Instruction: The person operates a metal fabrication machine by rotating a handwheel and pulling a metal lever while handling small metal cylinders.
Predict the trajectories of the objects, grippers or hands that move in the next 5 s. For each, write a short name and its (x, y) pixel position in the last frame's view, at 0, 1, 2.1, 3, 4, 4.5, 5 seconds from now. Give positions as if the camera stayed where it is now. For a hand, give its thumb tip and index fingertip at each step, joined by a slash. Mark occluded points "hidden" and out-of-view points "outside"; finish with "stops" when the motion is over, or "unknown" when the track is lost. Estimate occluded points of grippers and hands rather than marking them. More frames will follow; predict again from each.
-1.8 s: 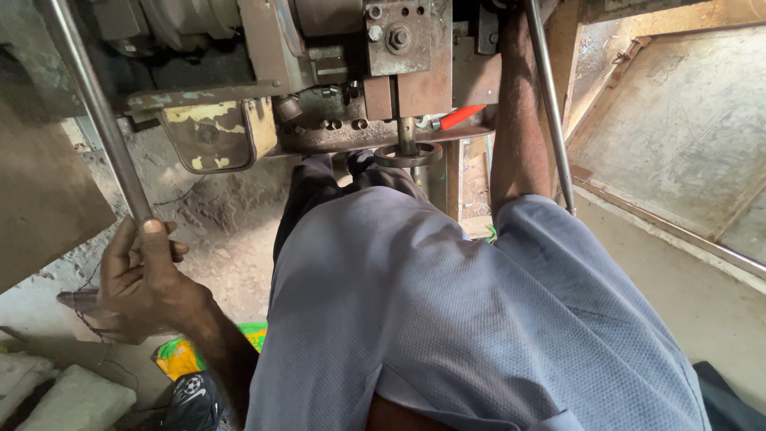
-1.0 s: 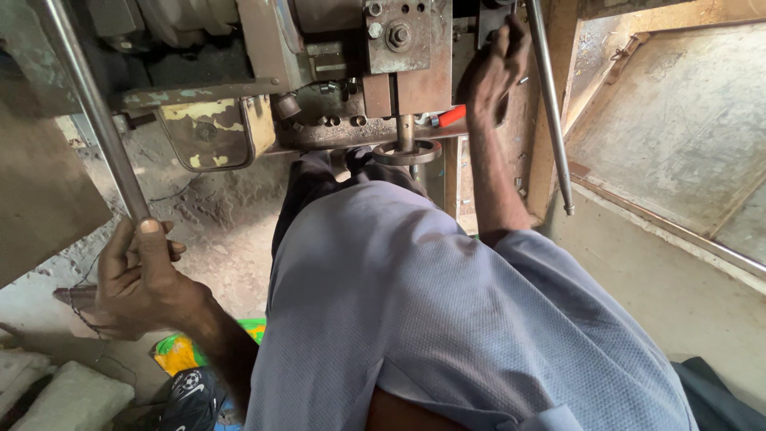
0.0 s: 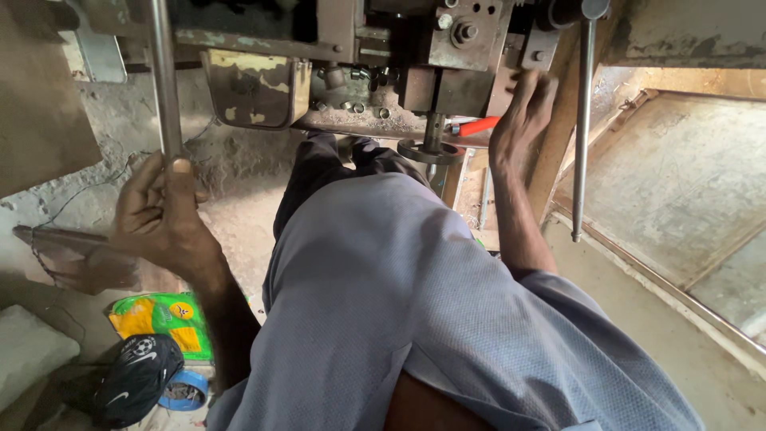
long steel machine lever: (165, 84) (173, 80) (146, 73) (145, 98) (126, 12) (58, 32) outside
left hand: (180, 164)/(163, 154) (184, 182)/(186, 151) (200, 193)/(168, 145) (205, 184)/(167, 138) (134, 151)/(122, 124) outside outside
right hand: (535, 81)/(525, 71) (382, 30)/outside (367, 191)/(371, 178) (374, 223)/(381, 215) (421, 156)/(418, 155) (414, 142)/(412, 144) (405, 146)/(405, 148)

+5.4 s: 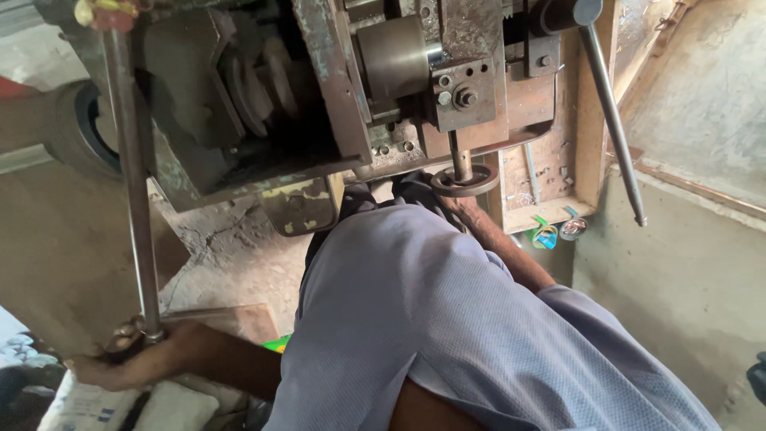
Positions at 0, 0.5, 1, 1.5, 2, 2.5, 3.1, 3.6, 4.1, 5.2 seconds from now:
left hand: (123, 332)/(78, 364) (119, 328)/(76, 355) (127, 324)/(81, 347) (122, 330)/(80, 352) (123, 328)/(79, 355) (121, 330)/(77, 359) (117, 329)/(71, 357) (125, 325)/(77, 353) (120, 328)/(73, 357) (121, 328)/(78, 351)
right hand: (432, 182)/(433, 177) (433, 204)/(431, 197) (440, 204)/(443, 210) (444, 188)/(440, 186) (497, 178)/(470, 189) (517, 177)/(489, 200) (523, 173)/(493, 197) (428, 197)/(431, 210) (446, 194)/(445, 194) (483, 197)/(476, 196)

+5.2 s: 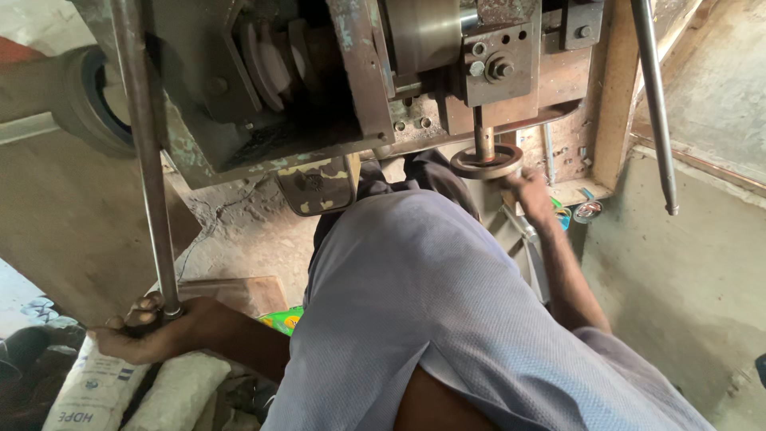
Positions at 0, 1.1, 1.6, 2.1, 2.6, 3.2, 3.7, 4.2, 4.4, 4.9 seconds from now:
long steel machine lever: (147, 148) (145, 148) (147, 153) (146, 162) (144, 158) (141, 157) (143, 162) (138, 159) (137, 163) (153, 168)
left hand: (140, 306)/(100, 328) (141, 302)/(100, 333) (140, 306)/(103, 336) (145, 309)/(101, 337) (136, 307)/(95, 339) (133, 317)/(92, 328) (137, 314)/(98, 345) (141, 308)/(95, 340) (149, 309)/(98, 337) (163, 306)/(126, 331)
right hand: (503, 179)/(496, 177) (546, 152)/(514, 181) (450, 178)/(451, 181) (465, 169)/(464, 164) (485, 189)/(476, 189) (525, 158)/(495, 166) (540, 160)/(506, 183) (443, 171)/(449, 177) (495, 169)/(491, 173) (482, 166)/(468, 164)

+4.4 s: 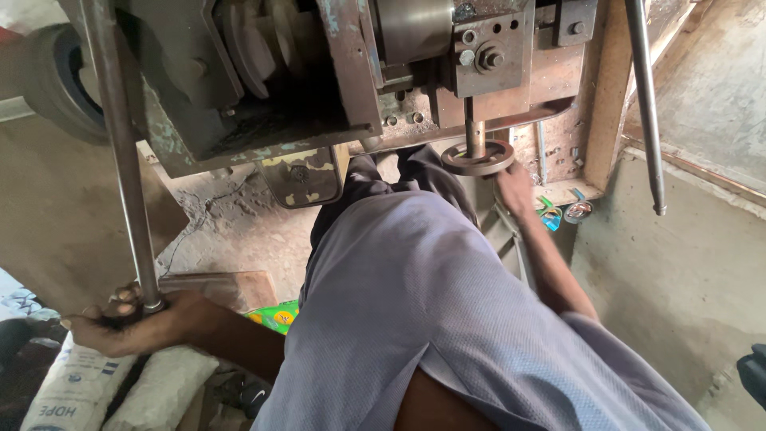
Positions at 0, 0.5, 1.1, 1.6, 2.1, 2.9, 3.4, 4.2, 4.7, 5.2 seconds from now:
long steel machine lever: (123, 144) (140, 150) (127, 145) (127, 148) (131, 151) (135, 155) (134, 152) (129, 152) stops
left hand: (134, 295)/(79, 322) (148, 292)/(109, 317) (122, 290)/(74, 326) (119, 297)/(80, 324) (123, 297)/(82, 323) (145, 288)/(96, 323) (122, 298)/(81, 328) (123, 298)/(79, 329) (122, 300)/(83, 327) (120, 298)/(76, 327)
right hand: (489, 163)/(484, 168) (476, 160)/(463, 158) (449, 179)/(446, 177) (535, 149)/(499, 170) (515, 151)/(491, 174) (481, 170)/(469, 168) (493, 164)/(487, 157) (535, 154)/(499, 168) (492, 164)/(478, 186) (474, 204)/(456, 199)

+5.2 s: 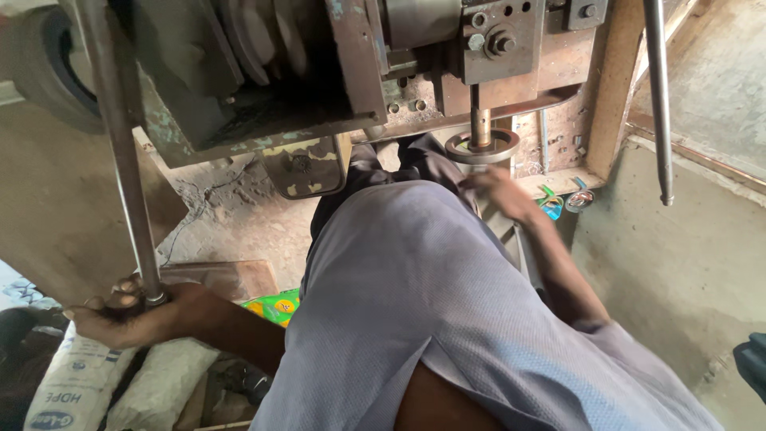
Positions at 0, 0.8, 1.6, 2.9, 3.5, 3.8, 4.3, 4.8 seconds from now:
left hand: (116, 286)/(71, 315) (125, 281)/(75, 319) (122, 286)/(74, 317) (143, 282)/(98, 313) (124, 283)/(81, 316) (116, 286)/(76, 313) (116, 287)/(74, 313) (125, 284)/(83, 313)
right hand: (477, 191)/(459, 187) (485, 146)/(485, 138) (547, 142)/(510, 163) (480, 147)/(470, 146) (458, 163)/(456, 159) (527, 141)/(497, 148) (547, 140)/(509, 152) (464, 156)/(455, 164)

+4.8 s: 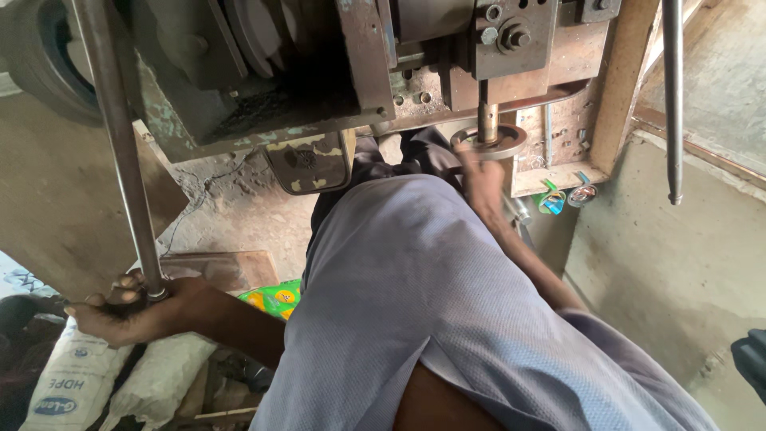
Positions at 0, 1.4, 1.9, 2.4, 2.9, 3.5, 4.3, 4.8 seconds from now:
long steel machine lever: (122, 139) (142, 150) (138, 137) (150, 143) (172, 152) (187, 158) (162, 138) (182, 157)
metal handwheel: (488, 141) (471, 138) (452, 132) (460, 154) stops
small hollow metal cylinder: hidden hidden hidden hidden hidden hidden (560, 135) (466, 134)
left hand: (123, 281)/(80, 310) (182, 270)/(132, 294) (196, 250)/(192, 246) (206, 233)/(178, 212) (220, 229)/(189, 211) (227, 226)/(197, 207) (216, 226)/(185, 207) (224, 223)/(193, 206)
right hand: (466, 152)/(457, 160) (443, 139)/(446, 144) (435, 128)/(430, 123) (482, 166)/(506, 177) outside outside/(548, 2) (595, 143)/(571, 157) (464, 162)/(474, 144)

